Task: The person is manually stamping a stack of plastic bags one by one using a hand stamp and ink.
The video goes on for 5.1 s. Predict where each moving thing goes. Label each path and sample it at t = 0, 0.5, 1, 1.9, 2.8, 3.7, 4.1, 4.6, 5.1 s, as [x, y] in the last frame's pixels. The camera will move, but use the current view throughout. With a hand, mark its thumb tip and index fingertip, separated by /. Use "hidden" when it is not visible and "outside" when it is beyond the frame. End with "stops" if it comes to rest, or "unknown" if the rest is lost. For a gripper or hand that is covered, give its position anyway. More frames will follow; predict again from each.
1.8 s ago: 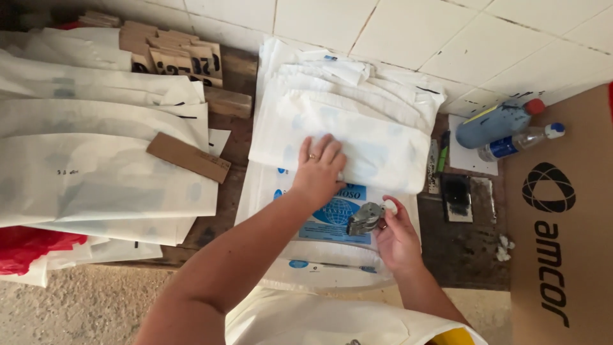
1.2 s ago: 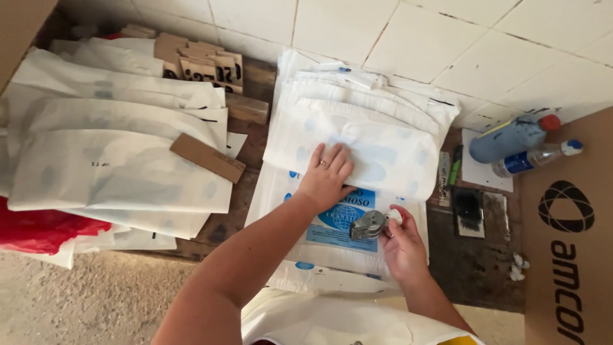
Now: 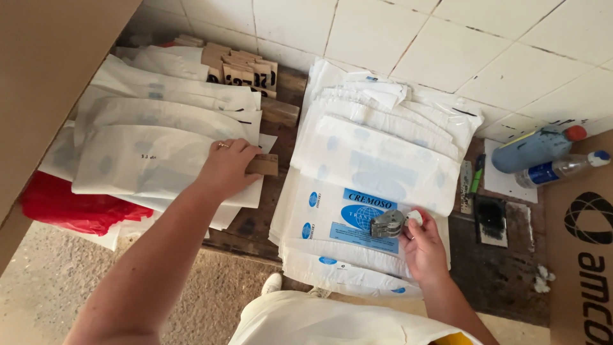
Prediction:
metal hand stamp with red and white handle: [394, 223] [393, 223] [393, 223] [395, 217] [378, 216] [356, 245] [361, 247] [363, 250] [365, 257]
brown cardboard strip: [251, 163] [294, 186] [294, 178] stops
left hand: [256, 178]/[259, 152] [300, 201]/[302, 181] [306, 191]/[305, 184] [301, 191]/[307, 179] [329, 214]/[332, 201] [357, 237]/[359, 231] [360, 253]/[360, 239] [351, 246]/[351, 234] [352, 246]/[353, 241]
right hand: [411, 219]/[416, 208] [412, 220]/[417, 209] [412, 221]/[417, 209] [415, 216]/[421, 208] [395, 222]/[398, 212] [368, 262]/[372, 231] [367, 263]/[368, 238] [365, 264]/[370, 238] [357, 265]/[361, 248]

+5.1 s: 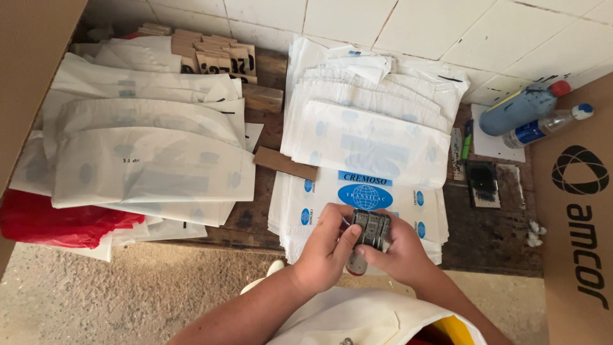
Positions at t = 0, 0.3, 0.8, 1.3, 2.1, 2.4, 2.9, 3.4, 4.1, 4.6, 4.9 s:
right hand: [360, 246]/[362, 228] [360, 245]/[362, 231] [366, 246]/[372, 218] [372, 242]/[373, 220] [373, 245]/[371, 226] [375, 239]/[363, 219] [372, 244]/[371, 227] [377, 236]/[367, 233] [378, 236]/[366, 230] [376, 242]/[375, 227] [378, 238]/[372, 225]

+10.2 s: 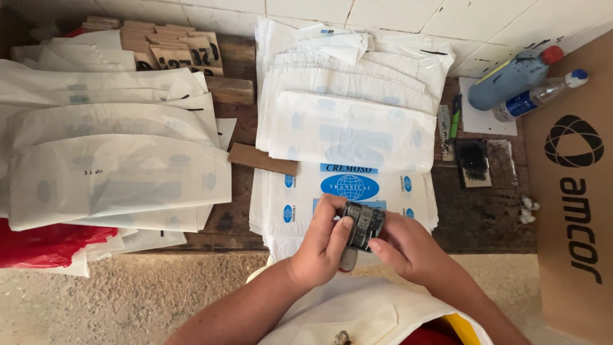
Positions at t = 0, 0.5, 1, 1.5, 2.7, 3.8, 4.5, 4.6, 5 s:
metal hand stamp with red and white handle: [360, 231] [369, 238] [374, 234] [381, 227] [495, 148] [397, 187] [356, 206] [385, 208] [390, 235]
white plastic bag with blue logo: [350, 188] [350, 188] [350, 188] [350, 188] [350, 188] [350, 188] [350, 188] [350, 188] [347, 207]
left hand: [345, 219]/[349, 217] [351, 238]/[358, 223] [356, 240]/[362, 216] [369, 231]/[374, 214] [337, 234]/[334, 217] [312, 266]/[319, 250] [304, 252]/[312, 238] [305, 245]/[308, 235] [303, 224]/[306, 220]
right hand: [371, 240]/[363, 236] [378, 257]/[384, 229] [381, 251]/[386, 223] [372, 243]/[377, 220] [496, 148]/[505, 129] [403, 194]/[420, 164] [361, 215]/[382, 193] [389, 218]/[417, 195] [398, 251]/[427, 229]

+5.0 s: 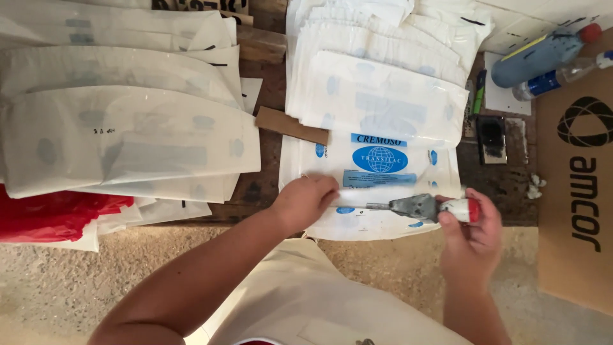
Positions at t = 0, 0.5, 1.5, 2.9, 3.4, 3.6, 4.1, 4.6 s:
metal hand stamp with red and white handle: [433, 208] [377, 190] [519, 124] [458, 198] [437, 227] [441, 224] [467, 223] [440, 211]
white plastic bag with blue logo: [377, 180] [396, 149] [394, 156] [400, 164] [405, 154] [407, 149] [400, 159] [402, 118]
white plastic bag with blue logo: hidden [430, 193] [420, 192] [385, 210] [395, 190] [397, 187] [415, 174] [418, 137]
left hand: [333, 196]/[334, 193] [329, 200]/[334, 204] [334, 216]/[333, 207] [315, 239]/[341, 215] [323, 185]/[319, 189] [324, 185]/[320, 190] [326, 217]/[344, 212] [353, 114]/[356, 103]
right hand: [442, 223]/[472, 202] [375, 198]/[387, 173] [524, 126]/[542, 106] [473, 206]/[490, 186] [446, 233]/[470, 212] [451, 232]/[473, 210] [476, 230]/[504, 212] [444, 218]/[465, 197]

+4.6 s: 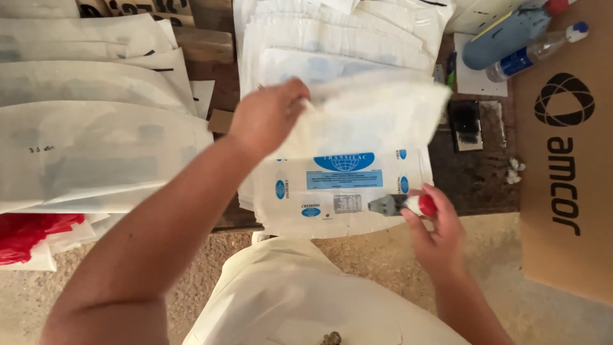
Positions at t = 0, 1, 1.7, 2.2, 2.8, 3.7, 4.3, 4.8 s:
metal hand stamp with red and white handle: [402, 205] [511, 113] [505, 104] [381, 181] [402, 188] [450, 190] [451, 196] [396, 186]
white plastic bag with blue logo: [359, 110] [340, 81] stops
white plastic bag with blue logo: [359, 132] [362, 109] [362, 109] [362, 109] hidden hidden hidden hidden
white plastic bag with blue logo: [343, 187] [343, 187] [369, 169] [337, 80] stops
white plastic bag with blue logo: hidden hidden [361, 190] [361, 190] [363, 130] [345, 99] stops
white plastic bag with blue logo: hidden hidden hidden hidden [343, 191] [352, 188] [349, 188] [359, 153]
left hand: [304, 111]/[307, 99] [301, 243]/[318, 210] [313, 179]/[300, 184] [317, 210]/[329, 191] [312, 141]/[312, 134] [320, 209]/[319, 205] [310, 205]/[309, 201] [309, 153]/[306, 157]
right hand: [407, 211]/[426, 189] [515, 117]/[541, 95] [510, 104]/[534, 85] [378, 189]/[392, 169] [403, 194]/[426, 172] [459, 197]/[484, 172] [462, 201]/[487, 176] [397, 194]/[416, 171]

